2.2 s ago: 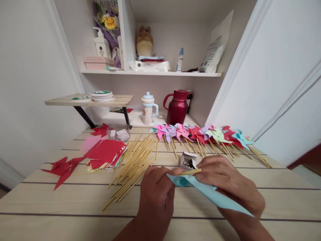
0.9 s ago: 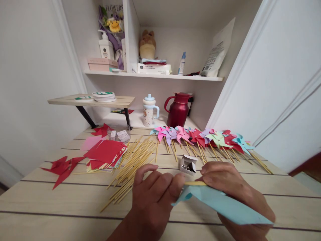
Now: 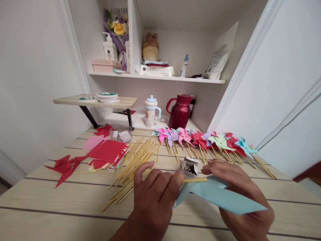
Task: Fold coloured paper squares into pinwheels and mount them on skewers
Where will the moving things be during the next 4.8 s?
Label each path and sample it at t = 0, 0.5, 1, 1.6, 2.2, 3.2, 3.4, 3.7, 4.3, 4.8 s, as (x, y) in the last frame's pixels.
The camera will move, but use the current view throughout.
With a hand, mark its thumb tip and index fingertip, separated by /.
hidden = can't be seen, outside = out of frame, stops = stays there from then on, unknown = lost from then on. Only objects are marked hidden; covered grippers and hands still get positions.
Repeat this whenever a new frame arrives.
light blue paper pinwheel on a skewer: (203, 189) (171, 156) (160, 153) (157, 150) (170, 139) (165, 143) (166, 143) (167, 143) (161, 140) (188, 122)
left hand: (174, 182)/(187, 177) (169, 168)/(174, 177) (164, 163)/(167, 165) (163, 160)/(165, 160) (170, 166)/(172, 172) (171, 166)/(173, 177) (170, 166)/(173, 176) (172, 168)/(174, 176) (170, 166)/(172, 172) (159, 159)/(160, 159)
right hand: (212, 187)/(213, 174) (213, 161)/(222, 146) (179, 175)/(182, 182) (155, 194)/(161, 205) (167, 179)/(170, 192) (170, 175)/(164, 189) (171, 176)/(163, 187) (165, 185)/(167, 188) (166, 180)/(174, 185) (190, 158)/(194, 165)

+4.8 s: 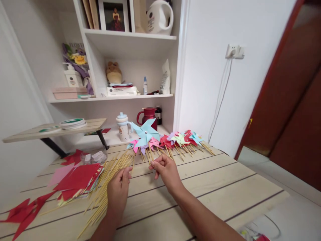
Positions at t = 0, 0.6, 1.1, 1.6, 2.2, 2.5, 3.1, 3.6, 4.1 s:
light blue paper pinwheel on a skewer: (145, 133) (174, 125) (155, 135) (153, 132) (147, 138) (158, 130) (152, 132) (146, 142) (145, 136)
small open white box of pins: (158, 168) (158, 168) (158, 168) (158, 170) (156, 178) stops
left hand: (129, 169)/(132, 169) (137, 177)/(141, 176) (143, 180)/(146, 178) (161, 197)/(162, 187) (148, 179)/(151, 176) (144, 175)/(149, 178) stops
right hand: (150, 160)/(156, 164) (171, 147)/(172, 149) (155, 158)/(159, 162) (154, 159)/(159, 162) (152, 162)/(156, 166) (161, 154)/(163, 156) (159, 153)/(162, 156) (156, 157)/(161, 161) (156, 150)/(160, 154)

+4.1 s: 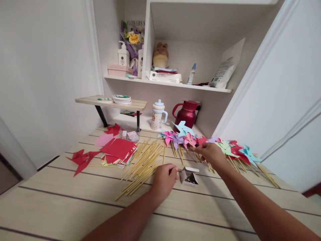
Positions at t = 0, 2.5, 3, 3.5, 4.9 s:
light blue paper pinwheel on a skewer: (183, 129) (172, 138) (173, 138) hidden (176, 138)
red paper square with diagonal slits: (118, 148) (118, 148) (118, 148) (118, 148) (125, 148)
small open white box of pins: (190, 177) (191, 177) (191, 177) (191, 177) (202, 170)
left hand: (177, 168)/(181, 174) (178, 170)/(181, 177) (177, 170)/(182, 177) (177, 170)/(182, 177) (134, 149)/(133, 138)
right hand: (193, 148)/(197, 154) (180, 157)/(182, 156) (176, 154)/(178, 154) unknown

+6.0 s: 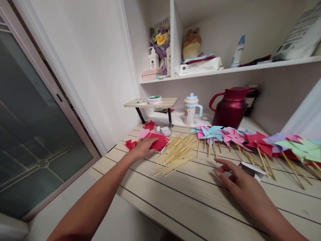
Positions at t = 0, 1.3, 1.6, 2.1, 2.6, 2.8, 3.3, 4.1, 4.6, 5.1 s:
red paper square with diagonal slits: (156, 141) (218, 160) (222, 160) (224, 162) (222, 161) (221, 161) (220, 164) (220, 160) (221, 156) (215, 159)
left hand: (156, 151)/(159, 141) (226, 194)/(234, 180) (199, 156)/(196, 146) (195, 149)/(205, 161) (202, 155)/(202, 167) (207, 158)/(208, 172) (206, 158)/(205, 165) (206, 158)/(208, 164) (202, 154)/(216, 157) (203, 154)/(211, 156)
right hand: (218, 171)/(215, 161) (231, 161)/(231, 157) (235, 158)/(236, 154) (233, 160)/(238, 156) (233, 160)/(237, 154) (233, 161)/(238, 149) (230, 163)/(240, 147) (229, 163)/(242, 149) (228, 162)/(243, 151) (223, 164)/(237, 150)

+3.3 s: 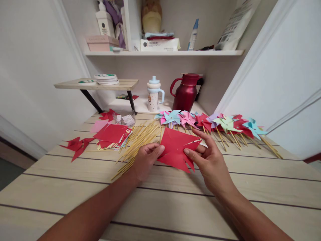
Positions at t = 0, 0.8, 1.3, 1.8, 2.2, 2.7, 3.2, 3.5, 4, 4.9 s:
red paper square with diagonal slits: (178, 149) (178, 146) (178, 142) (174, 146) (171, 145) (169, 143) (170, 146) (171, 148) (171, 150) (178, 155)
left hand: (166, 146)/(165, 154) (166, 147)/(167, 152) (161, 144)/(174, 143) (162, 143)/(170, 143) (161, 142)/(169, 144) (158, 141)/(166, 139) (160, 141)/(170, 138) (160, 142)/(169, 138) (169, 150)/(174, 147) (175, 160)/(175, 157)
right hand: (186, 148)/(193, 130) (185, 148)/(194, 132) (184, 147)/(195, 133) (180, 149)/(191, 133) (179, 153)/(189, 130) (181, 154)/(179, 149) (178, 158)/(175, 156) (180, 158)/(175, 160) (177, 159)/(179, 163) (185, 151)/(195, 129)

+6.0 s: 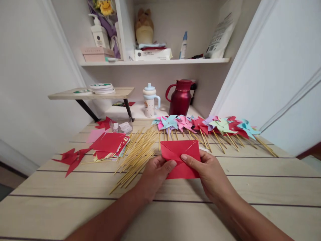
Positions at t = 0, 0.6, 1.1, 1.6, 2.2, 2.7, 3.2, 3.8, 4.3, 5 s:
red paper square with diagonal slits: (181, 159) (178, 161) (176, 162) (177, 164) (181, 161) (178, 163) (164, 154) (167, 159) (172, 160) (174, 161)
left hand: (178, 160)/(180, 156) (178, 163)/(179, 161) (174, 160)/(174, 164) (174, 162)/(173, 165) (172, 155)/(179, 152) (175, 160)/(175, 160) (160, 151)/(161, 148) (165, 155)/(165, 154) (169, 159)/(170, 159) (172, 159)/(171, 160)
right hand: (182, 155)/(180, 152) (181, 156)/(178, 154) (181, 155)/(176, 155) (179, 157)/(175, 156) (182, 156)/(180, 155) (178, 159)/(176, 157) (182, 163)/(182, 140) (178, 171)/(172, 166) (175, 169)/(178, 173) (174, 169)/(176, 173)

